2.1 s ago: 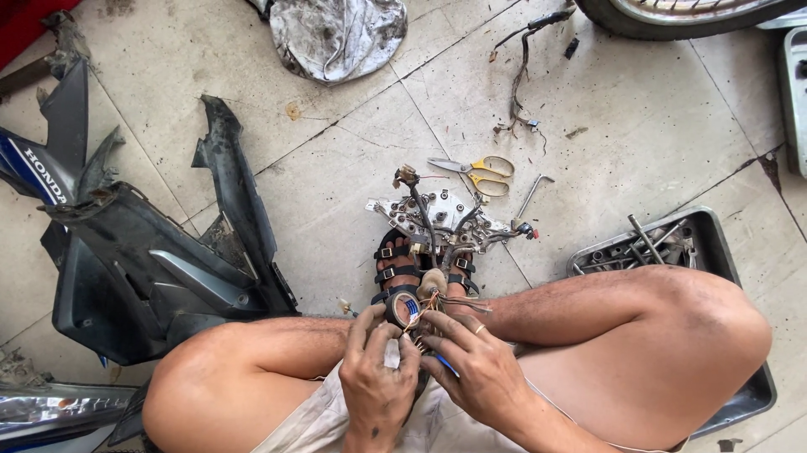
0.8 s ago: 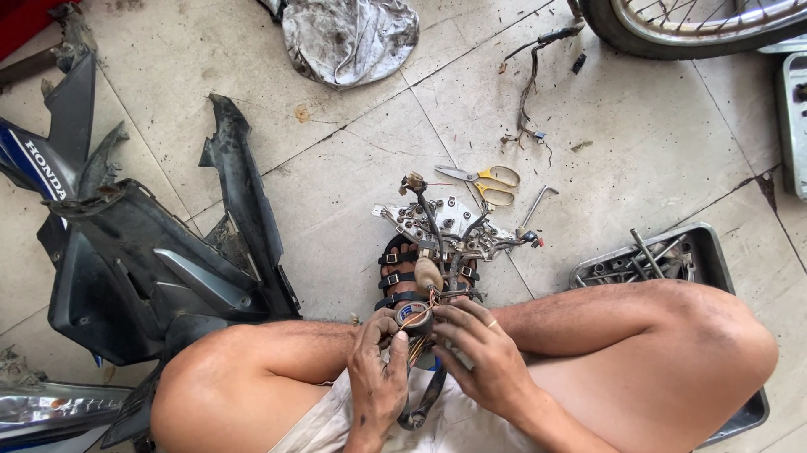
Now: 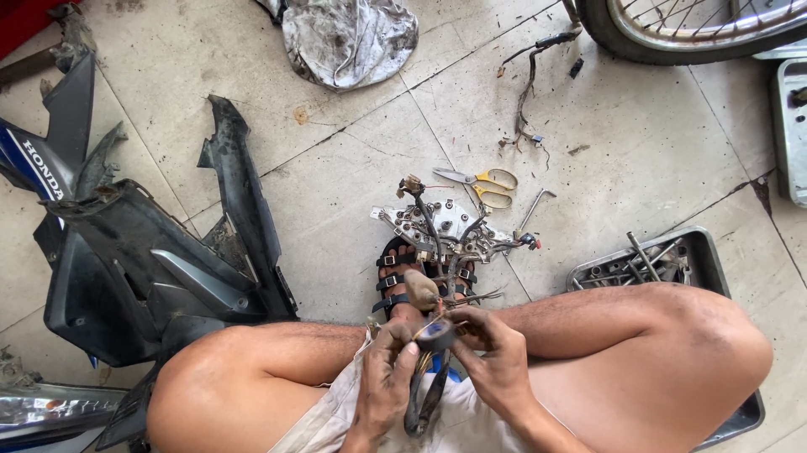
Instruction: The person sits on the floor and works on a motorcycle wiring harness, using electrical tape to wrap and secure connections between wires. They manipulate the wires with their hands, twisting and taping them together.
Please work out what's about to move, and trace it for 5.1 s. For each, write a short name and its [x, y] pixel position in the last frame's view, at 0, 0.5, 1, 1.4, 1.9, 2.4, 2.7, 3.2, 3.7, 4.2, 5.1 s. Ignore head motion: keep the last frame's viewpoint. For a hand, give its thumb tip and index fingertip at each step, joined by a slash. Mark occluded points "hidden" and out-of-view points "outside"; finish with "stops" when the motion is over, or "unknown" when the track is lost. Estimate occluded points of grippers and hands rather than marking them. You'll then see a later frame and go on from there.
roll of black electrical tape: [434, 333] [466, 367] [454, 353] [429, 349] [415, 318] [397, 302] [387, 304] [394, 308] [400, 315] [411, 320] [417, 327]
left hand: [413, 348]/[419, 349] [445, 375]/[448, 365] [463, 394]/[452, 375] [435, 382]/[428, 383] [410, 363]/[414, 335] [397, 330]/[391, 320] [390, 322]/[384, 323] [394, 330]/[390, 324] [395, 337]/[394, 331] [406, 342]/[393, 306] [402, 343]/[401, 313]
right hand: [446, 345]/[450, 311] [469, 389]/[469, 361] [463, 400]/[448, 345] [449, 373]/[433, 341] [440, 346]/[437, 333] [434, 357]/[425, 331] [427, 356]/[419, 331] [425, 356]/[416, 305] [418, 338]/[415, 299] [433, 334]/[425, 302] [429, 325]/[427, 306]

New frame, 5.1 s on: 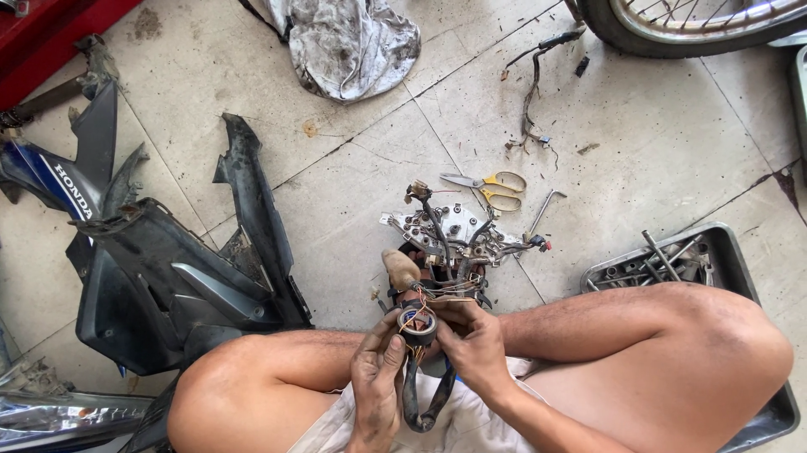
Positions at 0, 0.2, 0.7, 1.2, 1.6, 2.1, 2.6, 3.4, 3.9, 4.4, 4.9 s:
roll of black electrical tape: [417, 326] [418, 324] [446, 331] [458, 334] [464, 336] [427, 327] [407, 306] [380, 299] [395, 305] [451, 325] [474, 340]
motorcycle wiring harness with white plate: [435, 284] [436, 280] [440, 288] [436, 288] [436, 289] [422, 285] [432, 279] [430, 274] [426, 273] [438, 277] [453, 279]
left hand: [402, 342]/[402, 313] [400, 338]/[403, 316] [424, 339]/[423, 329] [432, 344]/[437, 337] [455, 360]/[456, 346] [436, 354]/[433, 344] [416, 337]/[407, 325] [379, 314]/[375, 308] [375, 314]/[376, 305] [435, 336]/[435, 328] [448, 339]/[450, 332]
right hand: [430, 324]/[428, 305] [435, 341]/[434, 313] [460, 350]/[462, 314] [466, 344]/[454, 318] [472, 356]/[468, 328] [449, 347]/[420, 307] [433, 330]/[424, 314] [406, 348]/[399, 312] [418, 346]/[407, 318] [436, 347]/[435, 310] [455, 358]/[461, 323]

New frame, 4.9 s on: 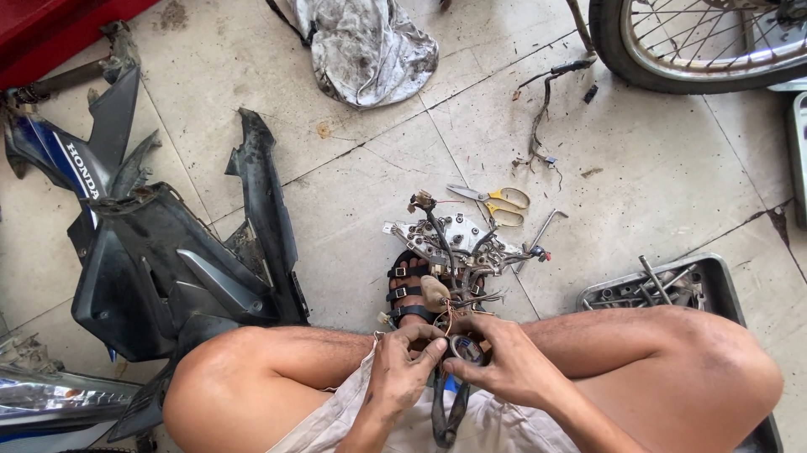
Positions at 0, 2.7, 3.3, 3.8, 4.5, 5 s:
roll of black electrical tape: [468, 351] hidden [470, 327] [474, 334] [472, 332] [471, 324]
left hand: [441, 348]/[444, 342] [430, 328]/[431, 305] [390, 310]/[390, 298] [432, 332]/[435, 324] [424, 330]/[411, 305] [421, 321]/[403, 285]
right hand: [449, 367]/[455, 333] [506, 375]/[499, 377] [443, 340]/[439, 313] [446, 352]/[445, 322] [441, 351]/[444, 317] [441, 333]/[445, 313]

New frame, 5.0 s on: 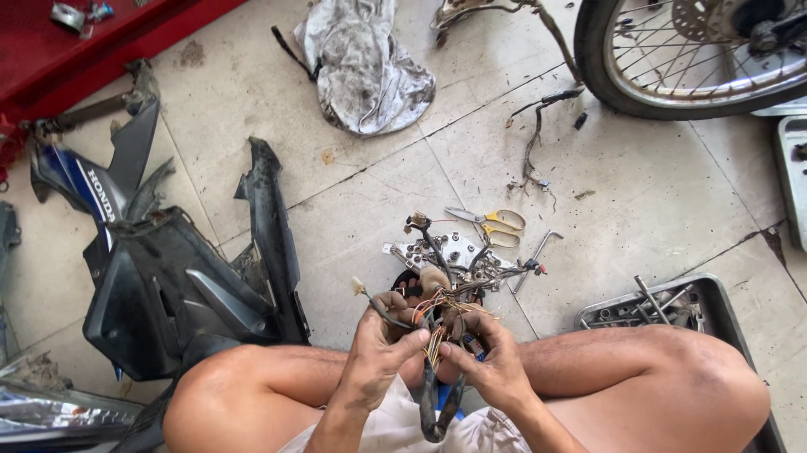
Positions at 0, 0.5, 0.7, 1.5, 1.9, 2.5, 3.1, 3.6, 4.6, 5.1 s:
roll of black electrical tape: [472, 342] [462, 372] [449, 389] [445, 377] hidden hidden hidden hidden hidden hidden
motorcycle wiring harness with white plate: [443, 299] [447, 305] [447, 306] [435, 316] [432, 316] [435, 323] [431, 321] stops
left hand: [423, 339]/[406, 303] [408, 325]/[398, 287] [410, 326]/[402, 288] [399, 375]/[395, 358] [394, 370]/[397, 355] [396, 394]/[404, 369] [397, 376]/[397, 374] [387, 371]/[389, 368] [408, 389]/[406, 387] [382, 370]/[384, 364]
right hand: [441, 352]/[446, 331] [435, 372]/[434, 347] [424, 389]/[428, 358] [413, 379]/[424, 379] [418, 378]/[433, 372] [415, 388]/[442, 382] [415, 383]/[439, 379] [443, 370]/[437, 364] [413, 381]/[417, 367] [411, 402]/[413, 399]

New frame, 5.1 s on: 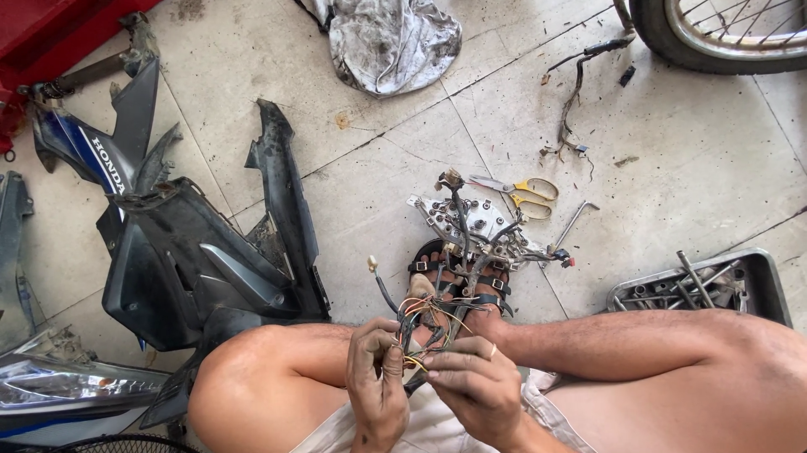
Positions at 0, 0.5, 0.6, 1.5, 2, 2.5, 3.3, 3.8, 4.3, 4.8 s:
motorcycle wiring harness with white plate: [444, 299] [440, 302] [441, 302] [449, 302] [450, 304] [454, 296] [449, 293] [461, 296] [461, 295] [453, 298]
left hand: [398, 348]/[399, 342] [396, 343]/[399, 339] [399, 345]/[402, 339] [388, 340]/[390, 333] [391, 341]/[402, 336] [422, 344]/[426, 344] [455, 364]/[449, 363] [453, 374]/[457, 373] [460, 356]/[455, 353] [443, 358]/[442, 337]
right hand: [428, 380]/[430, 379] [429, 382]/[428, 379] [428, 372]/[430, 369] [502, 277]/[507, 262] [465, 337]/[463, 322] [458, 347]/[441, 338] [467, 327]/[449, 299] [499, 296]/[493, 295] [477, 350]/[471, 341] [473, 350]/[467, 344]

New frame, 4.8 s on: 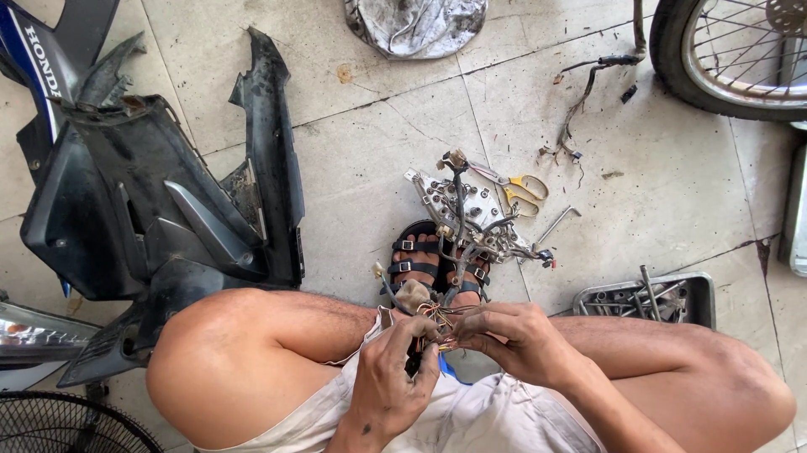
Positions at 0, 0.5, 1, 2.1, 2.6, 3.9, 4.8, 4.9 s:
motorcycle wiring harness with white plate: [450, 289] [447, 287] [448, 288] [448, 288] [434, 283] [444, 266] [455, 250] [454, 248]
left hand: [430, 350]/[433, 328] [431, 349]/[420, 312] [425, 343]/[421, 325] [413, 353]/[415, 329] [415, 341]/[413, 334] [433, 330]/[438, 317] [455, 324]/[458, 304] [456, 320]/[459, 302]
right hand: [464, 346]/[459, 338] [455, 352]/[456, 349] [449, 378]/[441, 364] [443, 354]/[446, 343] [470, 345]/[453, 322] [481, 336]/[466, 331] [470, 317]/[461, 303] [473, 316]/[464, 302]

